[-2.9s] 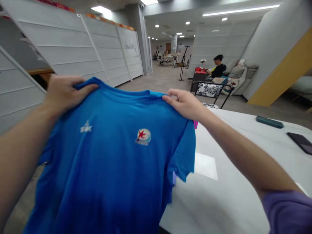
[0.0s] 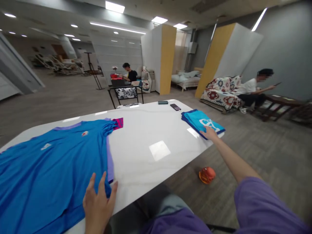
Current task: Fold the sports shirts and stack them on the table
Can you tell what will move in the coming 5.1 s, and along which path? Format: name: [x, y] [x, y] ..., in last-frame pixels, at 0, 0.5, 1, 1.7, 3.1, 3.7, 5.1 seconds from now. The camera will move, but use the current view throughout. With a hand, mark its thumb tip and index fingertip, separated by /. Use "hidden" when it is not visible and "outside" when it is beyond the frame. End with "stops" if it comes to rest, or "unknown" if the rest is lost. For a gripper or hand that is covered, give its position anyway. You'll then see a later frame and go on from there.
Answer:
turquoise sports shirt with green logo: [204, 122] [210, 120] [173, 147] [166, 116] hidden [204, 163] hidden
right hand: [202, 132]/[205, 128] [210, 125]/[206, 125] [178, 144]/[174, 141] [171, 97]/[172, 96] unknown

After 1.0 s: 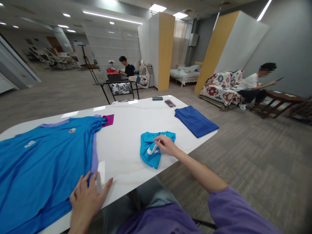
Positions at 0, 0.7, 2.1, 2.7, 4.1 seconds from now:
turquoise sports shirt with green logo: [155, 147] [144, 115] hidden [139, 208] hidden
left hand: [106, 180]/[95, 172] [99, 185]/[86, 178] [91, 191]/[77, 184] [116, 175]/[134, 137] unknown
right hand: [156, 145]/[154, 141] [147, 93]/[150, 91] unknown

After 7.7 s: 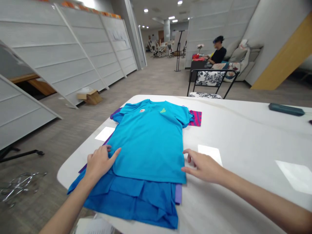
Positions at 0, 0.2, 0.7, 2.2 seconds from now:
turquoise sports shirt with green logo: [151, 140] [142, 152] [127, 209] outside
left hand: [120, 149]/[113, 147] [100, 175]/[92, 168] [41, 220]/[42, 211] outside
right hand: [183, 167]/[182, 154] [185, 208]/[180, 190] outside unknown

